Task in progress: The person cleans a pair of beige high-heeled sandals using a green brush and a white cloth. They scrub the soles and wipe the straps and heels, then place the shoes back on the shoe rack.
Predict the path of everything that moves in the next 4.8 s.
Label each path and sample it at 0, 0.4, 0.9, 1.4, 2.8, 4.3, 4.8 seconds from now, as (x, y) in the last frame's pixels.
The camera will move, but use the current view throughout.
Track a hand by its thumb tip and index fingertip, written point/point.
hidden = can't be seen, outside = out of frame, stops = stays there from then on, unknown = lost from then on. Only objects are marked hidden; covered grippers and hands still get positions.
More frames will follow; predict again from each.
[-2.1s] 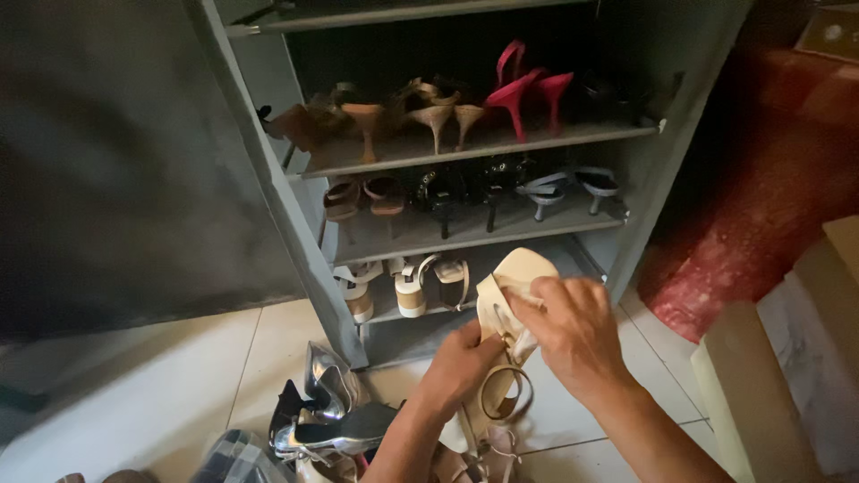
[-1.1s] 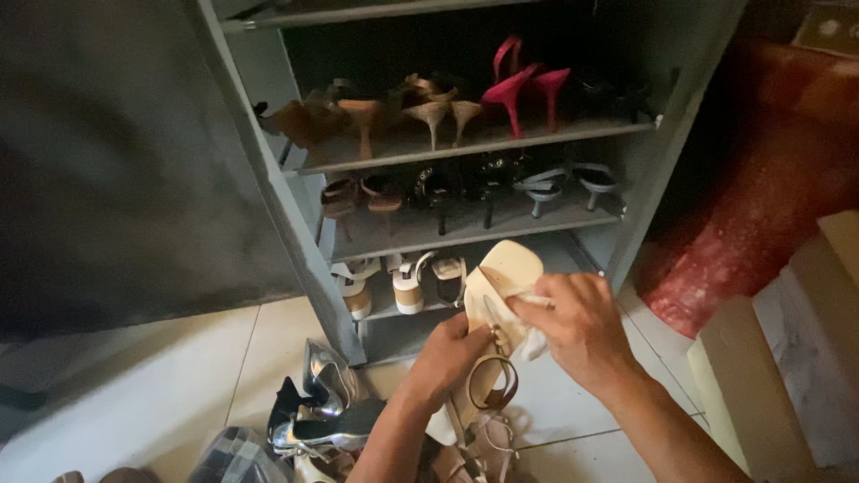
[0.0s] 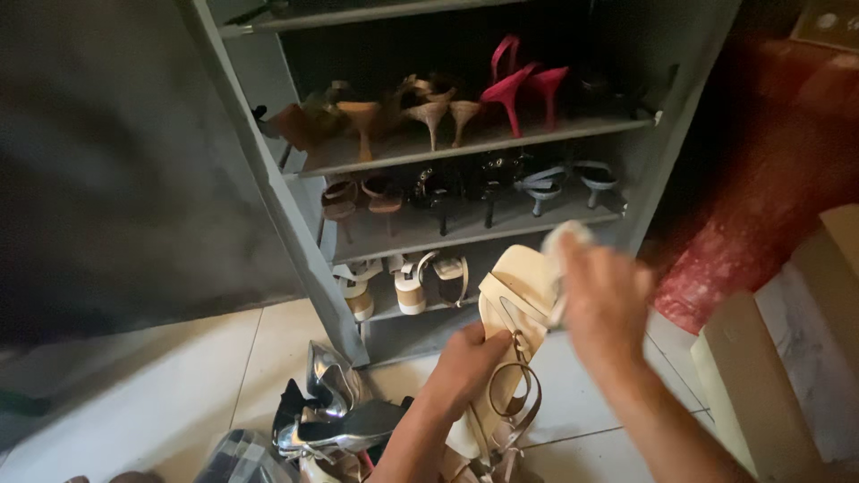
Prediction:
cream sandal with ankle strap: (511, 329) (514, 333) (491, 327) (472, 322) (512, 283) (501, 274) (501, 274)
white cloth: (562, 255) (529, 269) (514, 306) (527, 326) hidden (525, 346) (514, 386)
pink-beige block-heel sandal: (464, 471) (464, 471) (464, 471) (464, 471) (464, 471) (464, 471) (457, 438)
left hand: (506, 335)/(511, 341) (507, 339)/(505, 347) (491, 330)/(498, 336) (476, 313)/(482, 319) (490, 286)/(492, 290) (468, 347)/(461, 338) (505, 465)/(479, 461)
right hand: (571, 273)/(563, 233) (544, 300)/(517, 274) (523, 316)/(511, 307) (529, 345)/(526, 340) (516, 311)/(528, 293) (514, 335)/(523, 324) (500, 368)/(503, 356)

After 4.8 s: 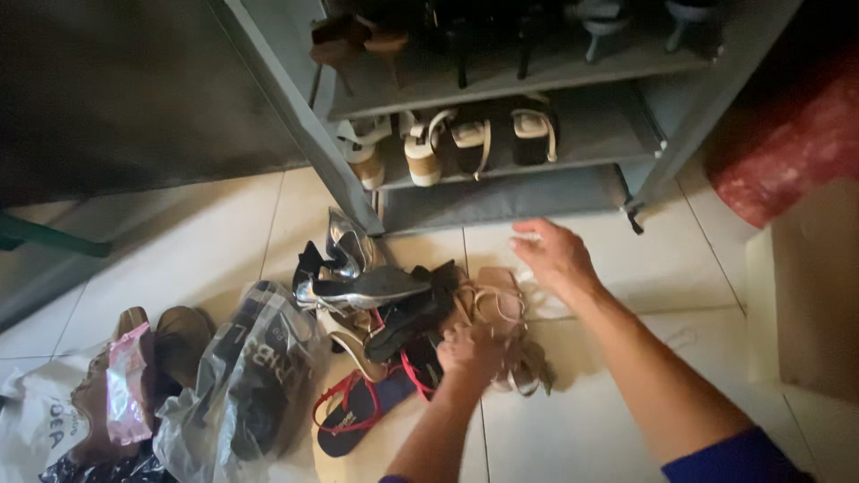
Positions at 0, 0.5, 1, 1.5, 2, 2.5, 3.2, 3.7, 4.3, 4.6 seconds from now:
white cloth: (528, 266) (541, 242) (531, 267) (529, 268) (519, 267) (520, 221) (570, 141) (566, 128) (556, 135) (556, 135)
pink-beige block-heel sandal: (463, 311) (464, 317) (473, 317) (474, 326) (477, 311) stops
left hand: (510, 340)/(484, 334) (483, 338)/(480, 340) (482, 333)/(480, 335) (513, 373)/(505, 369) (508, 345)/(502, 324) (436, 290)/(431, 277) (491, 154)/(490, 129) (492, 157)/(490, 143) (484, 217)/(489, 208) (454, 302)/(456, 287)
right hand: (513, 246)/(520, 232) (527, 243)/(534, 230) (521, 247)/(524, 236) (519, 250)/(524, 240) (511, 245)/(513, 237) (524, 199)/(524, 189) (570, 139)/(586, 130) (564, 143)/(571, 127) (506, 205)/(505, 190) (481, 301)/(482, 295)

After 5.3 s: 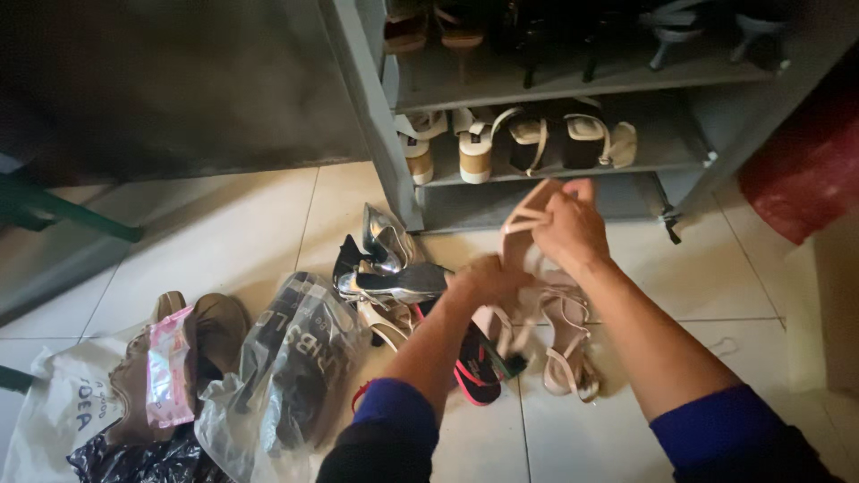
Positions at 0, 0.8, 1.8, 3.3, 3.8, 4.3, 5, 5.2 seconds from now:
pink-beige block-heel sandal: (523, 248) (525, 227) (492, 237) (495, 246) (500, 239) (489, 234) (509, 252) (522, 260)
green brush: (507, 362) (493, 342) (568, 243) (537, 253) (509, 259) (513, 278) (567, 233) (557, 239)
left hand: (528, 280)/(509, 284) (506, 244)/(493, 241) (445, 201)/(510, 240) (449, 212)/(506, 231) (453, 211)/(511, 227) (441, 213)/(506, 232) (456, 219)/(527, 250) (479, 217)/(542, 250)
right hand: (546, 225)/(550, 217) (490, 355)/(499, 334) (574, 235)/(559, 225) (545, 282)/(525, 251) (532, 283)/(507, 253) (549, 309)/(520, 279) (578, 267)/(568, 233) (565, 273)/(557, 241)

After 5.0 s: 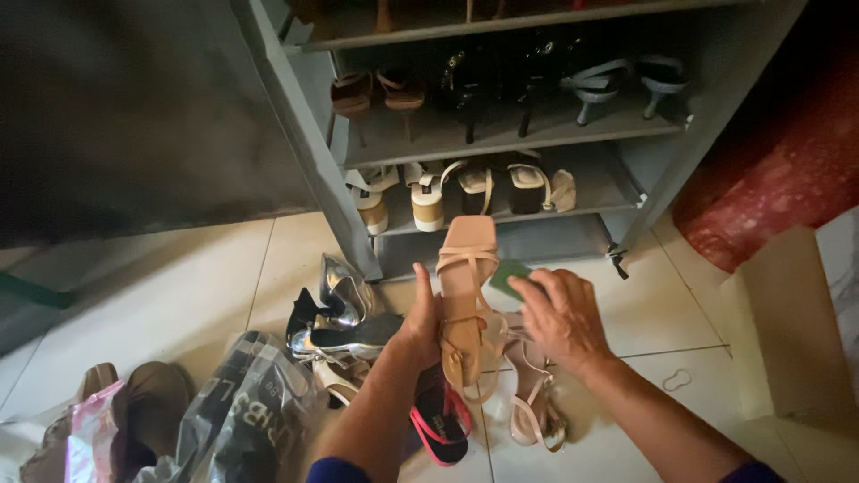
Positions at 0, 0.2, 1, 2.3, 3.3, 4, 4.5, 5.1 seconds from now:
pink-beige block-heel sandal: (464, 298) (476, 305) (451, 300) (473, 301) (468, 292) (479, 312) (453, 314) (451, 317)
green brush: (513, 279) (504, 285) (519, 279) (482, 292) (504, 271) (513, 269) (520, 256) (489, 273)
left hand: (412, 268)/(482, 294) (433, 266)/(496, 293) (417, 273)/(463, 301) (439, 273)/(483, 281) (422, 270)/(477, 283) (471, 299)/(485, 316) (458, 319)/(476, 324) (441, 314)/(469, 327)
right hand: (527, 309)/(515, 278) (517, 316)/(506, 286) (531, 303)/(522, 276) (488, 321)/(477, 285) (508, 288)/(514, 264) (515, 290)/(522, 249) (533, 279)/(526, 237) (499, 302)/(495, 256)

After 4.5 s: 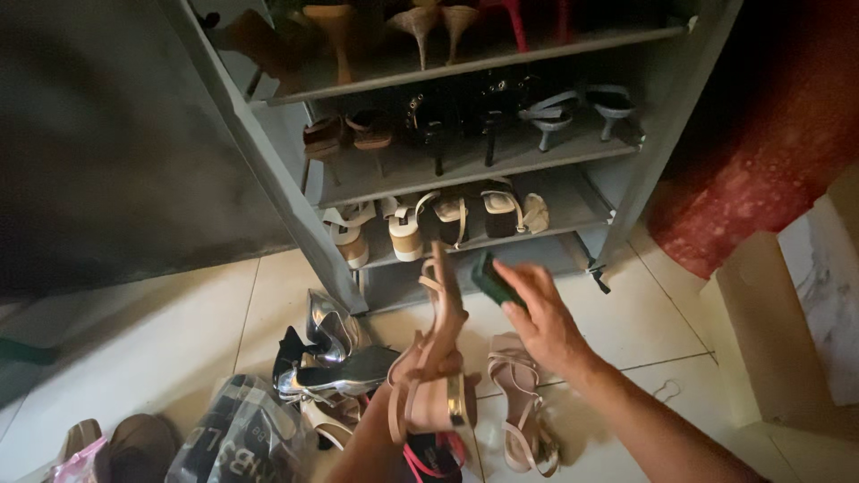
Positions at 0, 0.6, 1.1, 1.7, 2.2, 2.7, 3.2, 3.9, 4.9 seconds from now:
pink-beige block-heel sandal: (436, 342) (436, 345) (430, 353) (450, 332) (445, 332) (451, 334) (452, 337) (438, 376) (434, 346)
green brush: (495, 282) (467, 300) (496, 317) (524, 266) (523, 274) (509, 281) (511, 284) (446, 339) (486, 319)
left hand: (441, 347)/(460, 351) (425, 343)/(454, 354) (453, 405)/(445, 383) (445, 327)/(428, 330) (425, 346)/(416, 334) (428, 350)/(421, 336) (447, 336)/(429, 335) (426, 315)/(472, 331) (414, 308)/(453, 325)
right hand: (510, 303)/(500, 262) (479, 328)/(472, 283) (494, 321)/(487, 297) (531, 291)/(530, 255) (532, 297)/(517, 265) (523, 295)/(505, 269) (522, 279)/(516, 267) (462, 371)/(431, 352) (496, 347)/(480, 314)

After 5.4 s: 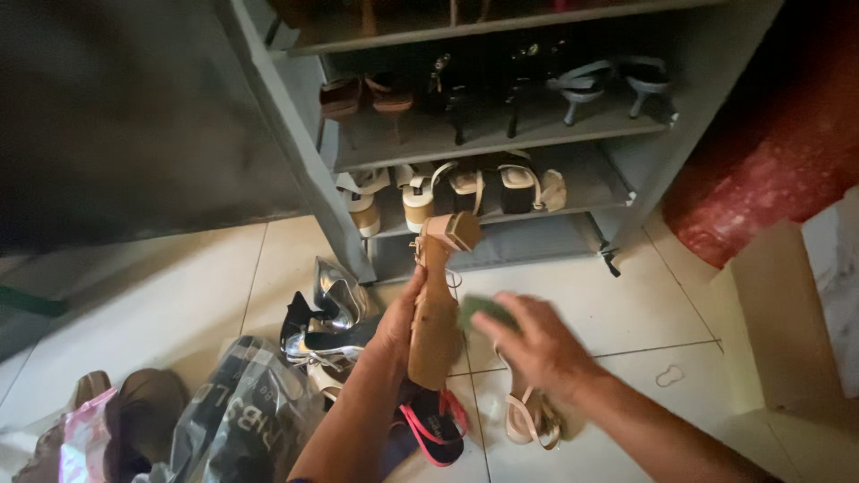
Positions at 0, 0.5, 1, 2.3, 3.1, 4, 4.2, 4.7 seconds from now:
pink-beige block-heel sandal: (435, 302) (451, 305) (483, 295) (465, 318) (461, 327) (461, 332) (467, 338) (459, 342)
green brush: (486, 317) (496, 284) (554, 240) (546, 239) (561, 253) (556, 255) (524, 247) (489, 267)
left hand: (418, 267)/(449, 289) (462, 304)/(455, 276) (476, 338)/(472, 296) (464, 306)/(478, 288) (463, 306)/(478, 296) (444, 293)/(472, 303) (451, 292)/(477, 300) (456, 296)/(477, 300)
right hand: (496, 337)/(472, 311) (507, 313)/(494, 281) (563, 263)/(554, 228) (548, 268)/(554, 223) (561, 283)/(564, 239) (563, 284)/(561, 242) (535, 276)/(532, 236) (503, 288)/(471, 270)

